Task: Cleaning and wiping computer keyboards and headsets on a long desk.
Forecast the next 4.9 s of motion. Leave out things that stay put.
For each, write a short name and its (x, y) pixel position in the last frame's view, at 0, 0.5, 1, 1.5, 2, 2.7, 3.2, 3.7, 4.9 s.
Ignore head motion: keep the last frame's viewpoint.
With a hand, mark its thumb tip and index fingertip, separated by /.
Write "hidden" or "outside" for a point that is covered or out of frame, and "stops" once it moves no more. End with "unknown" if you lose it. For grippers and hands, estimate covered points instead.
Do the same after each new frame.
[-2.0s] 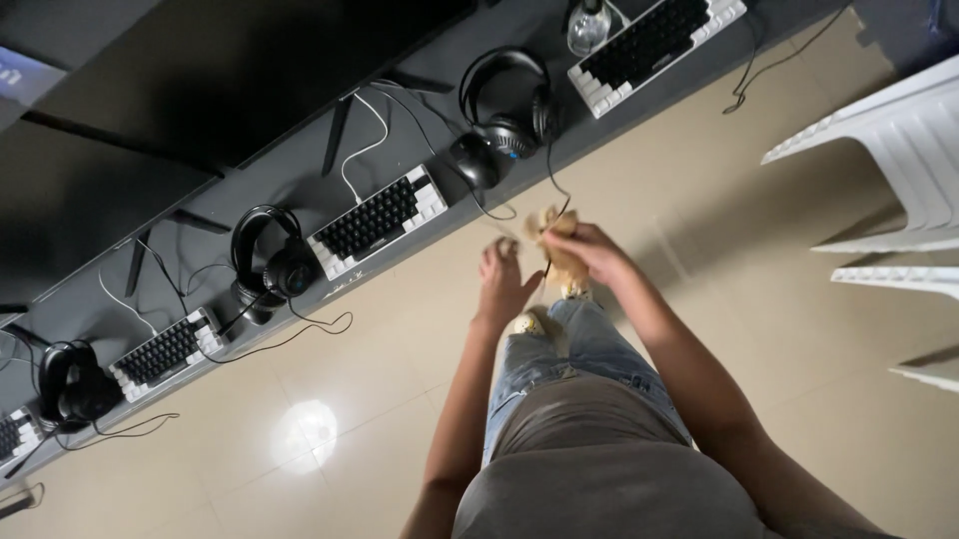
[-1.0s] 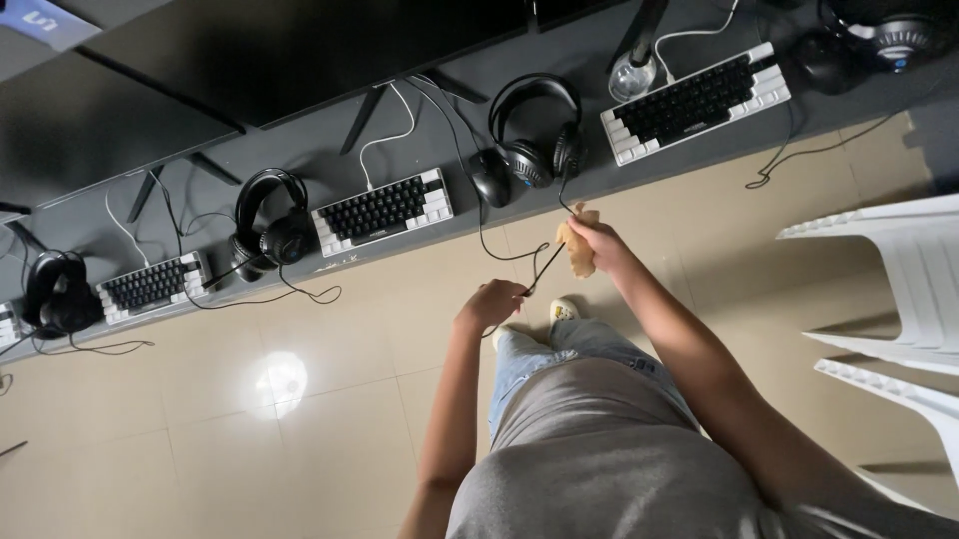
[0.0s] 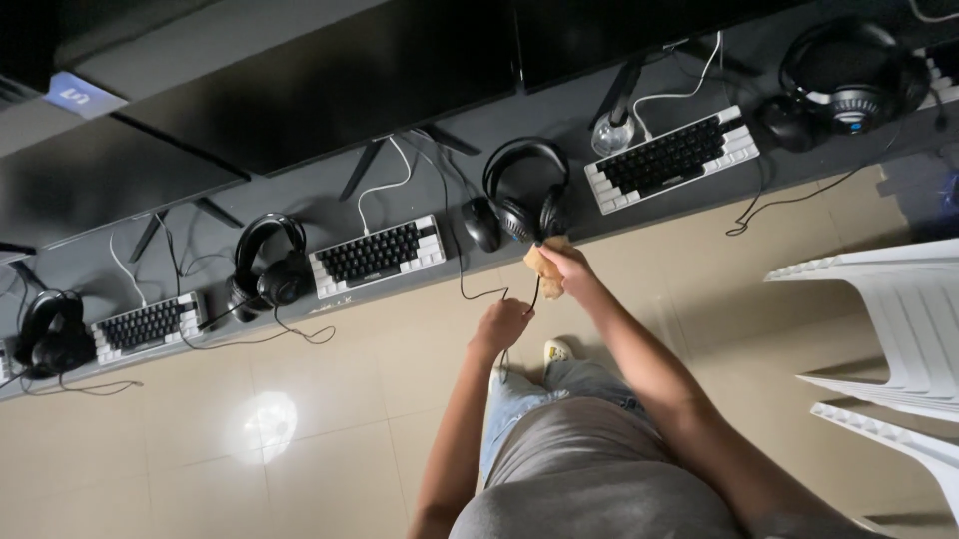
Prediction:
tan cleaning cloth: (545, 265) (542, 266) (541, 269) (528, 275) (522, 284) (608, 282) (568, 246) (540, 271) (522, 266)
black headset with microphone: (526, 190) (526, 190) (526, 190) (470, 194) (501, 181) (518, 205) (476, 249) (485, 226) (564, 269)
left hand: (532, 312)/(527, 314) (517, 317)/(521, 311) (504, 211)/(505, 197) (522, 213)/(497, 197) (533, 239)/(508, 209) (488, 185)/(466, 162) (502, 220)/(505, 186) (495, 233)/(523, 219) (550, 268)/(562, 255)
right hand: (539, 244)/(538, 245) (553, 236)/(544, 245) (561, 239)/(546, 242) (520, 248)/(508, 264) (524, 254)/(510, 266) (634, 259)/(616, 264) (522, 293)/(525, 268) (501, 310)/(512, 284) (545, 305)/(530, 275)

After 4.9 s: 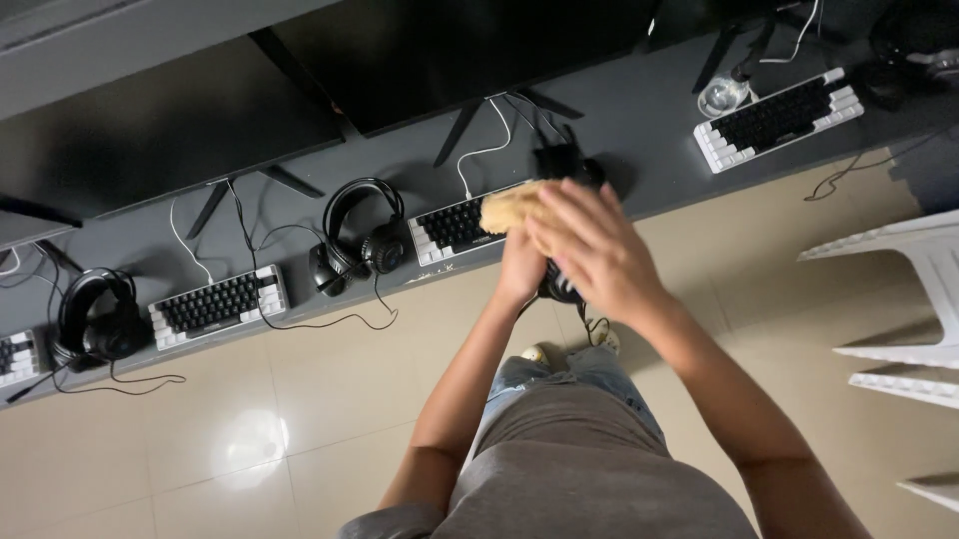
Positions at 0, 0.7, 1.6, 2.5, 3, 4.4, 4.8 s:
tan cleaning cloth: (521, 211) (563, 225) (630, 182) (594, 208) (625, 207) (594, 226) (581, 189)
black headset with microphone: (563, 195) (570, 274) (589, 181) (519, 185) (560, 150) (564, 132) (535, 134)
left hand: (550, 219)/(560, 207) (574, 302)/(571, 280) (564, 292)/(557, 258) (513, 205)/(558, 172) (591, 174)/(561, 153) (572, 187)/(540, 167) (521, 163)/(506, 148)
right hand: (548, 249)/(530, 219) (619, 175)/(581, 195) (666, 195)/(658, 166) (584, 253)/(581, 217) (608, 176)/(591, 162) (566, 149)/(535, 155) (561, 232)/(553, 172)

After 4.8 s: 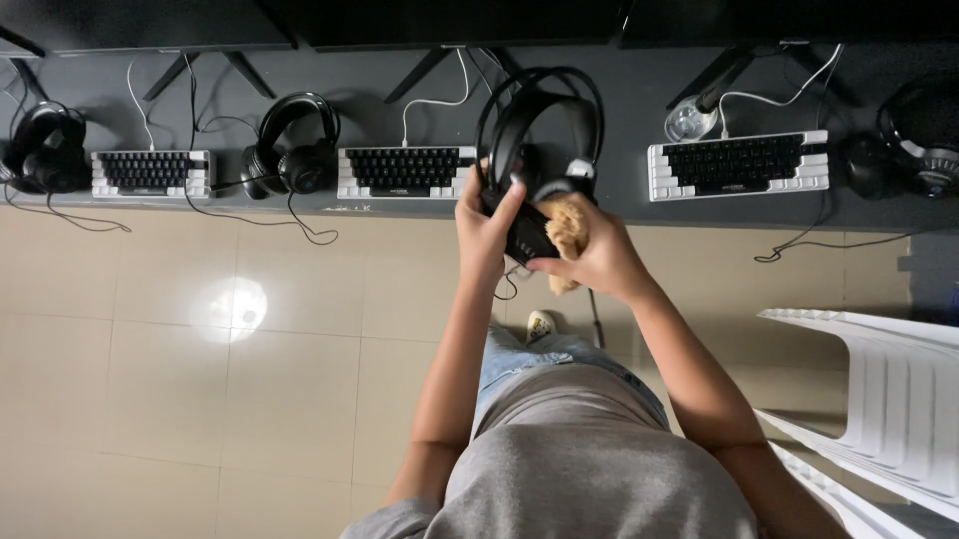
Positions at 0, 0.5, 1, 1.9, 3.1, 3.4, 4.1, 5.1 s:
tan cleaning cloth: (565, 235) (606, 255) (641, 191) (546, 225) (631, 186) (598, 209) (598, 171) (573, 243)
black headset with microphone: (539, 165) (562, 191) (513, 161) (595, 177) (578, 173) (588, 174) (586, 210) (560, 217)
left hand: (517, 187)/(509, 165) (507, 197)/(544, 201) (472, 182)/(474, 173) (520, 190)/(519, 176) (559, 208)/(531, 188) (559, 215)/(534, 192) (566, 241)/(549, 211) (537, 219)/(525, 209)
right hand: (531, 270)/(545, 208) (629, 227)/(602, 180) (697, 203)/(650, 128) (559, 262)/(552, 226) (593, 236)/(607, 182) (573, 221)/(574, 184) (605, 209)/(588, 170) (588, 223)/(589, 187)

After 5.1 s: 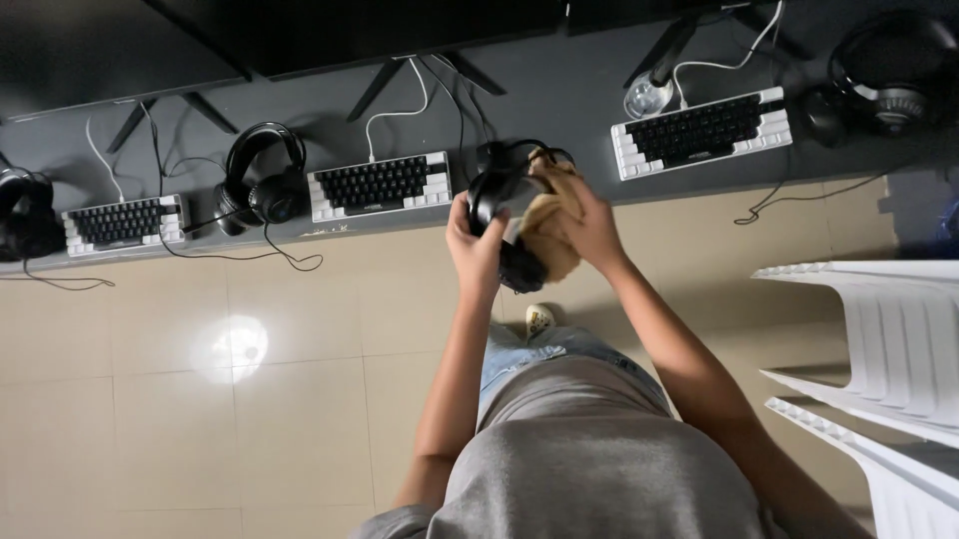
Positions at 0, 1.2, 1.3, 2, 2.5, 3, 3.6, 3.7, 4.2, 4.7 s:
tan cleaning cloth: (550, 232) (573, 233) (569, 238) (592, 258) (567, 252) (552, 215) (566, 107) (553, 98) (483, 99) (489, 104)
black headset with microphone: (514, 210) (556, 153) (546, 151) (571, 135) (600, 122) stops
left hand: (508, 215)/(495, 207) (584, 208)/(562, 158) (577, 205)/(552, 154) (613, 156)/(604, 139) (526, 128)/(520, 124) (511, 101)/(502, 94) (492, 127)/(488, 115) (488, 121)/(485, 120) (490, 129)/(486, 132) (489, 131)/(490, 131)
right hand: (561, 211)/(556, 175) (599, 189)/(583, 167) (588, 197)/(576, 173) (592, 241)/(586, 221) (592, 242)/(575, 226) (590, 206)/(572, 186) (516, 133)/(523, 106) (505, 123)/(511, 102) (481, 66)/(479, 70) (489, 63)/(487, 67)

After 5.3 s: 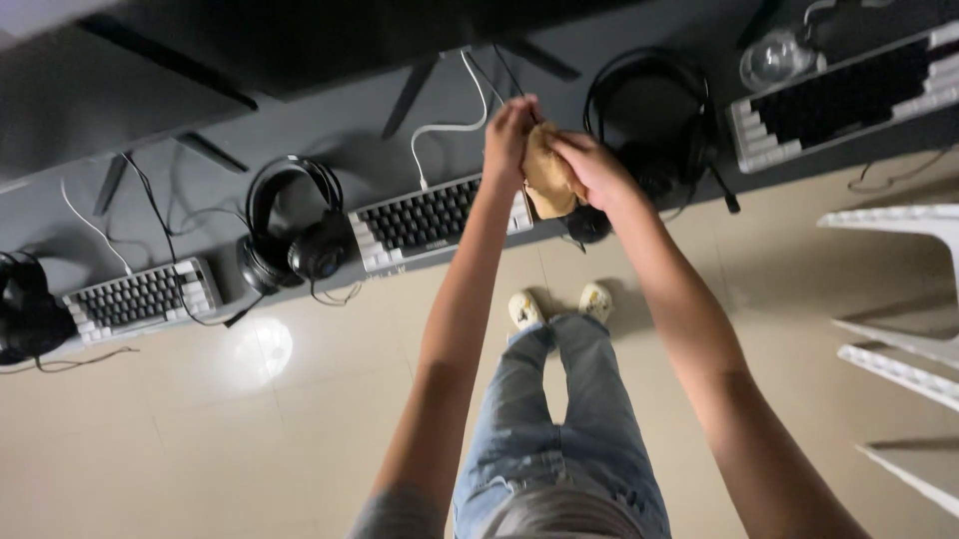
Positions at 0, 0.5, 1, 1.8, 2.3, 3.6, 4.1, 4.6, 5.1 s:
tan cleaning cloth: (548, 174) (565, 178) (580, 178) (557, 243) (576, 195) (586, 313) (624, 334) (694, 353) (716, 357)
black wired mouse: (586, 222) (574, 233) (590, 250) (590, 255) (591, 259) (585, 216) (544, 242) outside outside
left hand: (522, 101)/(535, 98) (526, 152)/(554, 161) (590, 222)/(579, 201) (537, 228)/(565, 196) (556, 206)/(562, 190) (546, 173)/(526, 166) (507, 188)/(478, 178) (513, 194)/(502, 177) (606, 196)/(614, 191)
right hand: (552, 137)/(539, 138) (583, 151)/(565, 143) (587, 182)/(593, 157) (553, 294)/(554, 248) (593, 199)/(601, 173) (587, 285)/(568, 270) (657, 305)/(614, 289) (742, 349)/(694, 305) (776, 357)/(730, 310)

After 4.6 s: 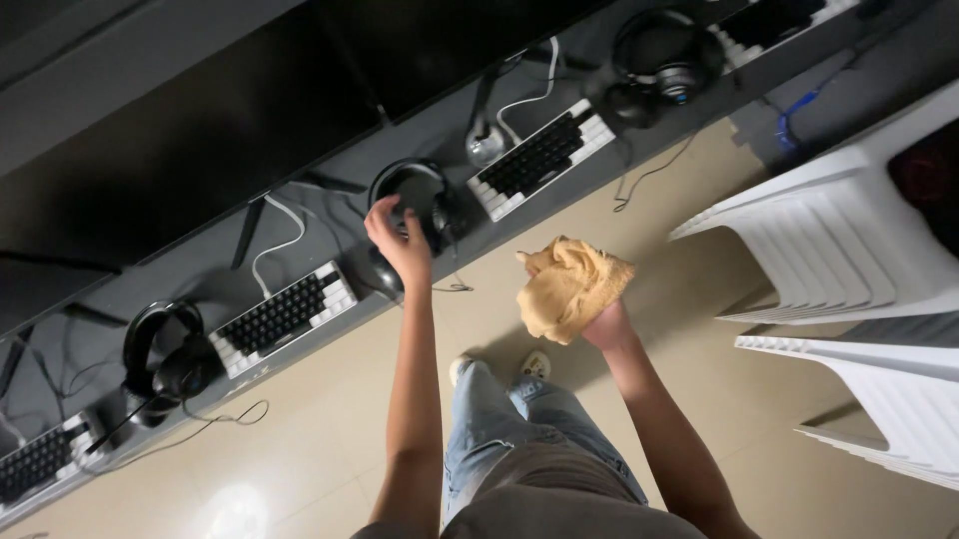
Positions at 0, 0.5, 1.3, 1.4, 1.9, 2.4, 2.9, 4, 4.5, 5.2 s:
tan cleaning cloth: (571, 287) (585, 284) (584, 215) (582, 202) (574, 196) (487, 172) (416, 168) (453, 179) (455, 192) hidden
white keyboard cable: (527, 99) (527, 99) (527, 99) (527, 99) (451, 56) (337, 48) (297, 127) (347, 92) (336, 67) (334, 65)
left hand: (408, 212)/(393, 199) (492, 204)/(497, 199) (425, 157)/(422, 161) (420, 145)/(416, 148) (451, 159)/(434, 139) (411, 173)/(413, 177) (410, 173)/(409, 179) (422, 170)/(415, 163) (415, 134)/(412, 127) (411, 118)/(406, 109)
right hand: (601, 270)/(559, 251) (622, 265)/(583, 244) (610, 191)/(595, 204) (610, 175)/(588, 185) (591, 164)/(555, 171) (494, 137)/(464, 158) (417, 147)/(419, 140) (454, 185)/(445, 173) (437, 178)/(438, 175) (418, 170)/(422, 166)

